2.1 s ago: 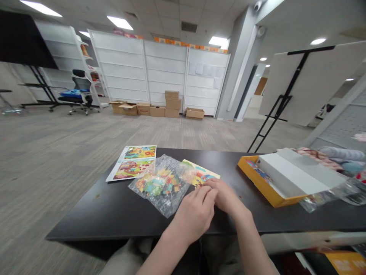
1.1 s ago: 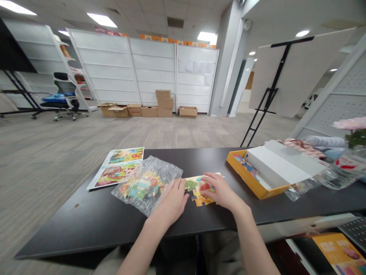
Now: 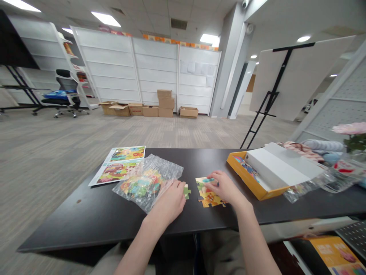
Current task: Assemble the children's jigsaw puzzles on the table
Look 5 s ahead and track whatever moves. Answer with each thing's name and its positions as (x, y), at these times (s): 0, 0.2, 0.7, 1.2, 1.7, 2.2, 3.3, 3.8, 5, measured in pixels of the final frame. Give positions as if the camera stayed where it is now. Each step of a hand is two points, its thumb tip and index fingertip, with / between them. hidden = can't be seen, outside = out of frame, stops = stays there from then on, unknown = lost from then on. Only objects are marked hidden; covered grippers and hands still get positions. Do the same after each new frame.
colorful jigsaw puzzle section: (209, 192) (211, 194) (211, 194) (213, 193) (214, 193) (216, 195) (205, 195) (187, 196) (195, 194)
green and cream corner puzzle piece: (186, 192) (184, 191) (179, 189) (179, 189) (179, 189) (179, 189) hidden hidden hidden
left hand: (183, 194)/(187, 188) (196, 198)/(194, 191) (204, 202)/(197, 195) (205, 201)/(202, 193) (206, 203)/(203, 194) (205, 204)/(205, 197) (185, 198)/(189, 182) (186, 205)/(183, 178) (193, 199)/(196, 179)
right hand: (205, 184)/(206, 181) (199, 188)/(200, 177) (201, 178)/(203, 176) (206, 173)/(207, 175) (208, 171)/(208, 172) (211, 173)/(209, 174) (200, 185)/(203, 186) (184, 186)/(185, 185) (195, 186)/(193, 185)

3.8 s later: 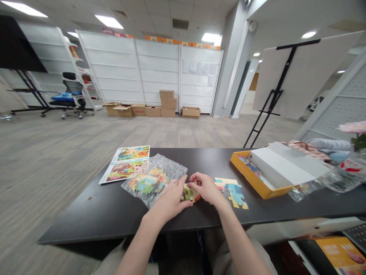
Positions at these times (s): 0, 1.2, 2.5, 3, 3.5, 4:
colorful jigsaw puzzle section: (192, 194) (200, 192) (212, 186) (212, 186) (215, 177) (201, 185)
left hand: (191, 203)/(188, 177) (198, 197)/(200, 178) (203, 187)/(201, 177) (203, 186)/(206, 181) (190, 180)/(194, 178) (192, 189)/(197, 181)
right hand: (189, 185)/(190, 183) (200, 184)/(198, 183) (213, 193)/(209, 181) (216, 182)/(213, 179) (217, 173)/(216, 168) (203, 180)/(201, 178)

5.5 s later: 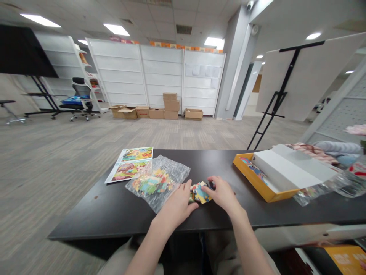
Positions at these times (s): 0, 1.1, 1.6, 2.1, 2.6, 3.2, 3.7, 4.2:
colorful jigsaw puzzle section: (200, 193) (197, 195) (202, 183) (187, 191) (156, 172) hidden hidden hidden
clear plastic bag of puzzle pieces: (157, 183) (157, 183) (157, 183) (156, 178) (151, 175) (163, 187) (178, 193) (183, 189)
left hand: (196, 204)/(194, 181) (197, 206)/(198, 184) (201, 201)/(205, 193) (167, 187)/(169, 187) (167, 184)/(171, 183) (193, 189)/(197, 190) (216, 192)/(219, 189) (179, 174)/(176, 167)
right hand: (204, 187)/(206, 182) (195, 192)/(197, 189) (205, 183)/(206, 175) (190, 189)/(188, 182) (162, 177)/(157, 172) (195, 186)/(193, 179) (204, 185)/(204, 181) (200, 191)/(201, 193)

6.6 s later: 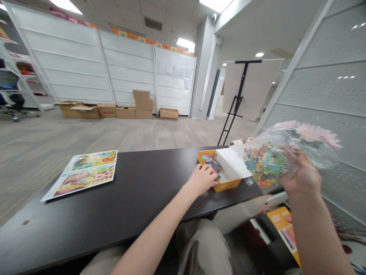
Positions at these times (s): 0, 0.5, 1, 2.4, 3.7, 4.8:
clear plastic bag of puzzle pieces: (276, 159) (249, 154) (244, 163) (238, 163) stops
yellow puzzle box with white lid: (221, 169) (167, 174) (161, 176) (148, 166) (144, 163) (108, 170)
left hand: (218, 183)/(214, 179) (189, 195)/(184, 196) (182, 194)/(184, 193) (126, 172)/(131, 167) (134, 178)/(131, 179) (114, 169)/(110, 162)
right hand: (298, 153)/(294, 149) (266, 147)/(263, 144) (251, 156)/(264, 149) (174, 165)/(169, 160) (156, 170)/(155, 170) (132, 161)/(134, 160)

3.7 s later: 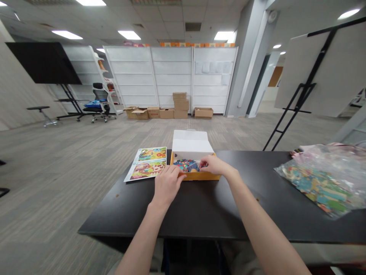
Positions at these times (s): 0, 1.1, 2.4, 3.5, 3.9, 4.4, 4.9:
yellow puzzle box with white lid: (193, 163) (167, 166) stops
blue puzzle piece with orange arc: hidden (176, 161) (214, 193) stops
dark navy puzzle piece: hidden (185, 162) (241, 183) hidden hidden hidden hidden
dark blue corner puzzle piece: hidden hidden hidden (196, 189) (196, 197) stops
left hand: (184, 175)/(182, 176) (171, 165)/(167, 158) (196, 167)/(197, 167) (198, 183)/(200, 180) (199, 189)/(200, 187) (167, 171)/(166, 170) (169, 173)/(166, 169)
right hand: (202, 170)/(201, 170) (184, 159)/(185, 159) (239, 177)/(241, 176) (225, 165)/(223, 168) (219, 170)/(218, 174) stops

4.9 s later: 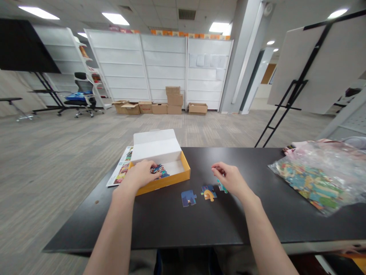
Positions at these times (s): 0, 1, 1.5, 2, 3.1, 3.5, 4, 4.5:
blue patterned puzzle piece: hidden hidden hidden (186, 158) (202, 170) (209, 172) (209, 177) (195, 181)
blue and orange puzzle piece: hidden hidden hidden (190, 159) (222, 166) (221, 168) (220, 173) (206, 177)
left hand: (160, 173)/(156, 169) (156, 169)/(158, 164) (156, 166)/(156, 166) (182, 159)/(184, 157) (197, 172)/(200, 170) (210, 179)/(206, 175) (210, 180)/(208, 173) (198, 186)/(197, 177)
right hand: (213, 169)/(211, 171) (213, 171)/(211, 172) (212, 172)/(210, 173) (209, 170)/(207, 171) (221, 169)/(219, 170) (225, 168)/(220, 167) (219, 173)/(216, 170) (210, 178)/(207, 175)

